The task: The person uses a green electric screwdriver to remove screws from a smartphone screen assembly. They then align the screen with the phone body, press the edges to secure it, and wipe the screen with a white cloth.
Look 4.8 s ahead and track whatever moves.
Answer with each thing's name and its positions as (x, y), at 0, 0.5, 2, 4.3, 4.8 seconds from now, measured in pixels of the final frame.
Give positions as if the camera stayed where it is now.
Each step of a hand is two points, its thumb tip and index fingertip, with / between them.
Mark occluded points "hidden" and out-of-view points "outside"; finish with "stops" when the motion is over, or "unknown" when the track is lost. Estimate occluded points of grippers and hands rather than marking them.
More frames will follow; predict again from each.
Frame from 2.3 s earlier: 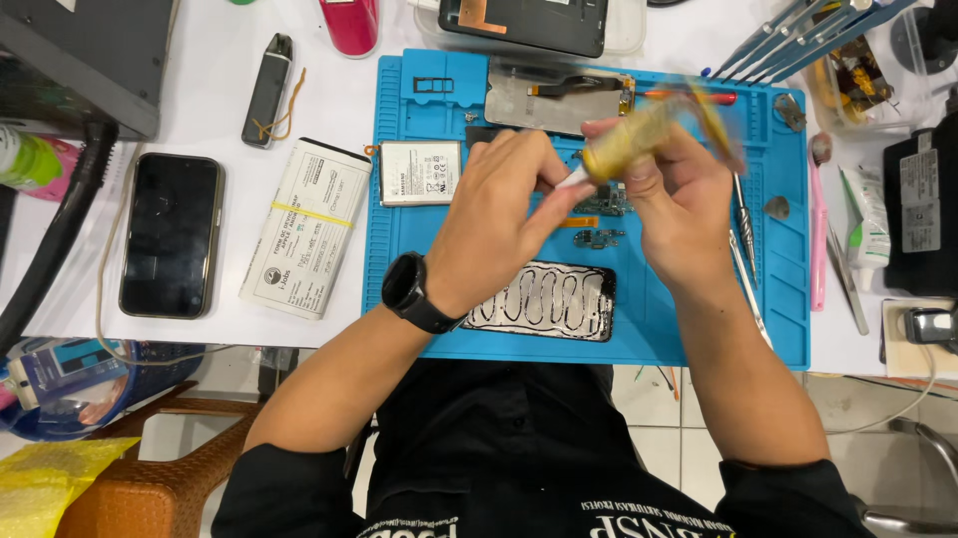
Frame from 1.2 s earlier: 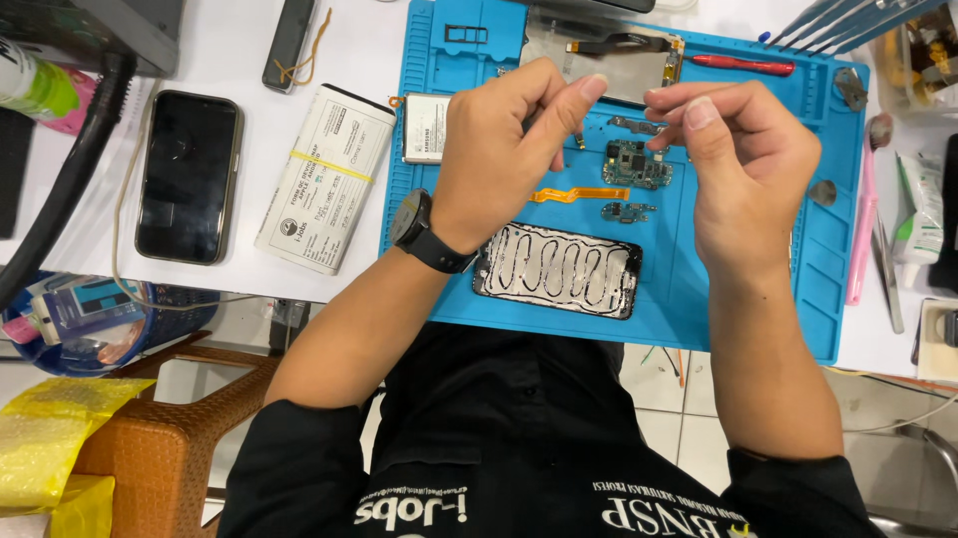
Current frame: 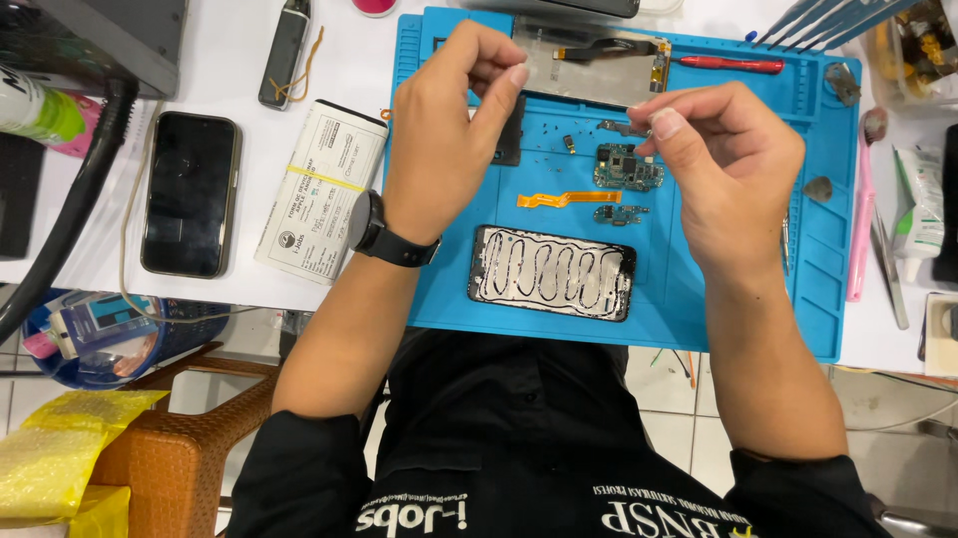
smartphone screen assembly with flex cable: (590, 64) (590, 64) (622, 59) hidden (566, 123)
left hand: (514, 72)/(516, 70) (431, 68)/(438, 57) (567, 66)/(557, 44) (542, 44)/(540, 44) (546, 39)/(548, 21)
right hand: (660, 111)/(658, 117) (689, 100)/(702, 92) (704, 87)/(705, 74) unknown

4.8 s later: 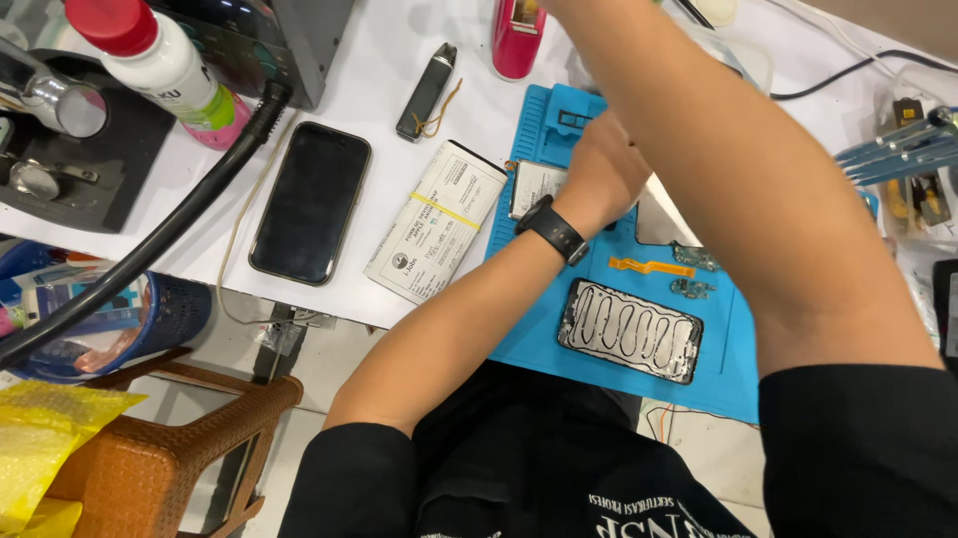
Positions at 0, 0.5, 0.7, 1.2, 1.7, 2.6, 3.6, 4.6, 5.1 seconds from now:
smartphone screen assembly with flex cable: (662, 206) (664, 153) (658, 144) (641, 129) (624, 127) (623, 128) (628, 130) (640, 135) (648, 139)
green electric screwdriver: hidden (931, 147) (947, 222) (745, 271) (708, 285) (712, 284) (723, 282) stops
left hand: (663, 137)/(665, 122) (664, 111)/(658, 112) (672, 119)/(661, 104) (648, 89)/(623, 36) (612, 92)/(589, 48) (618, 78)/(592, 40) (627, 83)/(616, 50) (644, 84)/(630, 49) (648, 85)/(649, 63)

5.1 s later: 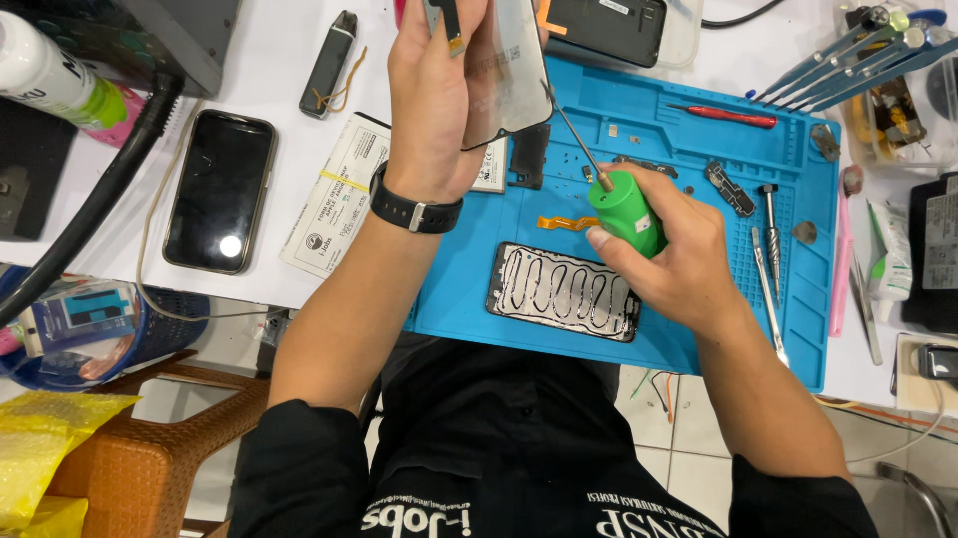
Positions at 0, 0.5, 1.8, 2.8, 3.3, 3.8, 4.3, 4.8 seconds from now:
smartphone screen assembly with flex cable: (500, 60) (508, 67) (506, 67) (503, 65) (527, 81) (513, 81) (519, 81) (505, 76)
green electric screwdriver: (627, 215) (627, 216) (620, 230) (622, 240) (625, 244) (625, 256) stops
left hand: outside outside outside (464, 4)/outside (500, 19)/(514, 31) (484, 21)/(502, 53) (484, 19)/(499, 34) (461, 7)/(475, 32)
right hand: (592, 233)/(605, 175) (593, 233)/(607, 175) (592, 248)/(587, 191) (596, 254)/(577, 209) (608, 256)/(576, 213) (616, 271)/(571, 234) stops

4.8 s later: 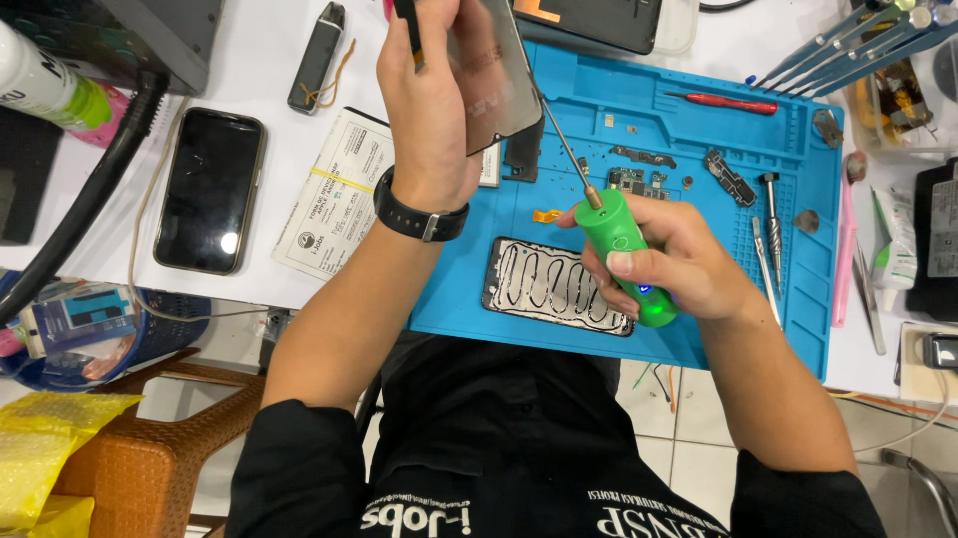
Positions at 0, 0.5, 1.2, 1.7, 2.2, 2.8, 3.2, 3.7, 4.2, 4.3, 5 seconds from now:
smartphone screen assembly with flex cable: (493, 67) (471, 54) (491, 66) (495, 66) (492, 66) (496, 67) (509, 71) (522, 77) (535, 85) stops
green electric screwdriver: (621, 250) (602, 258) (621, 250) (625, 248) (619, 253) (625, 248) (633, 244) (637, 240) stops
left hand: outside/(460, 21) outside/(430, 7) outside/(462, 25) outside/(473, 29) outside/(463, 16) outside/(463, 8) (454, 1)/outside (486, 8)/outside (516, 13)/outside (520, 16)/outside (503, 12)/outside
right hand: (612, 264)/(565, 225) (584, 278)/(547, 238) (608, 269)/(568, 227) (614, 267)/(573, 223) (604, 271)/(568, 232) (616, 269)/(574, 224) (621, 259)/(576, 216) (625, 253)/(580, 208) stops

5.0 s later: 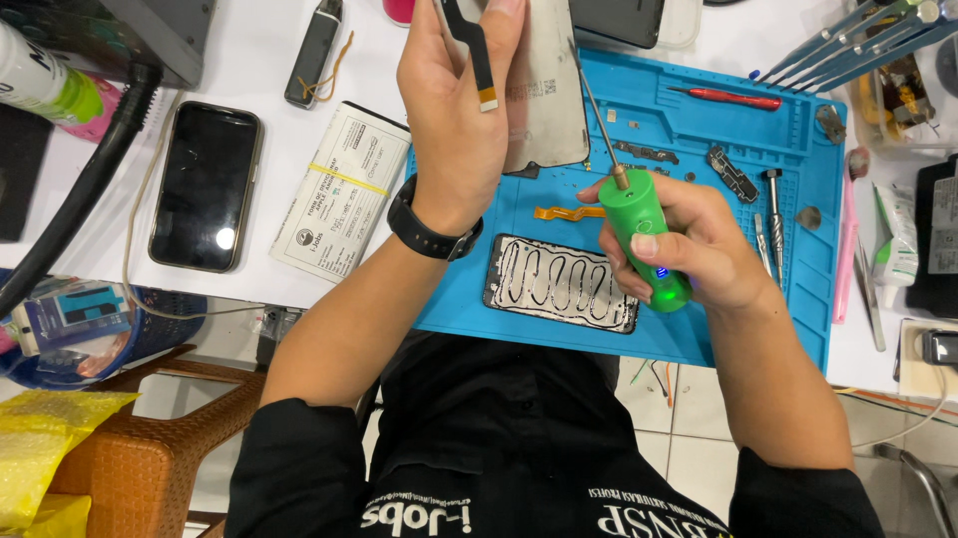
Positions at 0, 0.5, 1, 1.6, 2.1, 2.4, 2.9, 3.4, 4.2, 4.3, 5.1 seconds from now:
smartphone screen assembly with flex cable: (537, 78) (547, 86) (546, 91) (531, 81) (557, 95) (567, 99) (574, 110) (552, 98) (544, 91) (549, 94) (573, 110)
left hand: (508, 4)/outside (525, 15)/outside (530, 22)/(530, 1) (490, 9)/(498, 3) (541, 23)/outside (556, 33)/(550, 17) (570, 41)/(575, 25) (539, 28)/(546, 31) (530, 14)/(535, 40) (538, 17)/(545, 37) (581, 39)/(594, 44)
right hand: (634, 246)/(586, 200) (639, 244)/(590, 197) (640, 246)/(588, 202) (638, 254)/(581, 218) (647, 244)/(592, 202) (653, 241)/(606, 199) (660, 236)/(609, 191) (645, 246)/(589, 205) (640, 251)/(584, 217) (644, 248)/(587, 211) (659, 232)/(603, 188)

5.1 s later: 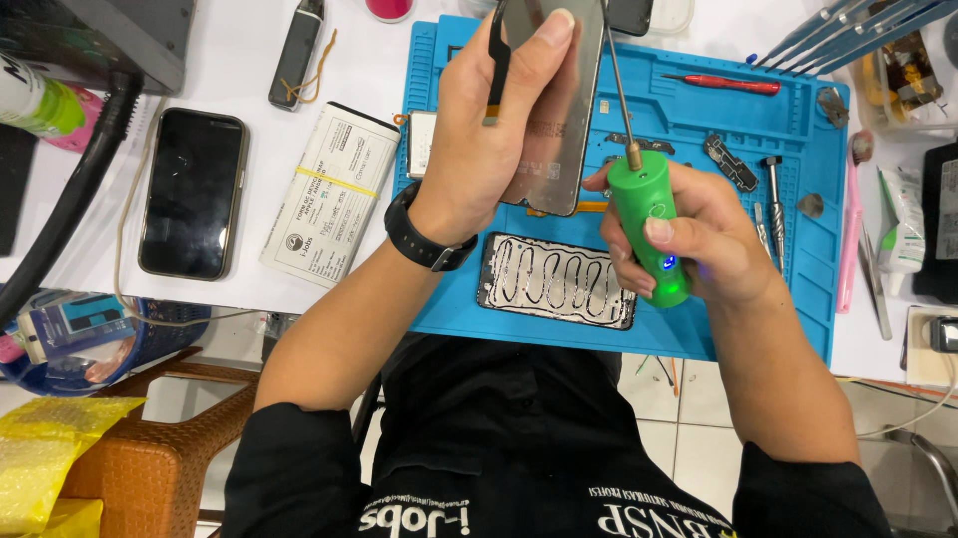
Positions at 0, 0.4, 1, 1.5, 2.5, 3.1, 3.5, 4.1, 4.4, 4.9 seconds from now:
smartphone screen assembly with flex cable: (554, 108) (560, 112) (554, 105) (540, 96) (519, 82) (508, 74) (500, 67) (502, 68) (514, 74) (534, 85)
green electric screwdriver: (648, 223) (653, 218) (647, 220) (640, 228) (633, 236) (633, 241) (633, 243) (636, 242) (638, 237) (643, 227)
left hand: (557, 33)/(573, 37) (569, 42)/(577, 72) (559, 34)/(564, 51) (532, 22)/(544, 20) (497, 7)/outside outside/(482, 2) outside outside/(463, 2) (479, 0)/(486, 2) (522, 9)/outside
right hand: (649, 230)/(592, 185) (655, 223)/(598, 179) (648, 226)/(592, 181) (639, 235)/(583, 193) (628, 248)/(574, 214) (628, 255)/(573, 220) (627, 258)/(572, 226) (630, 254)/(575, 221) (630, 247)/(577, 216) (637, 234)/(582, 198)

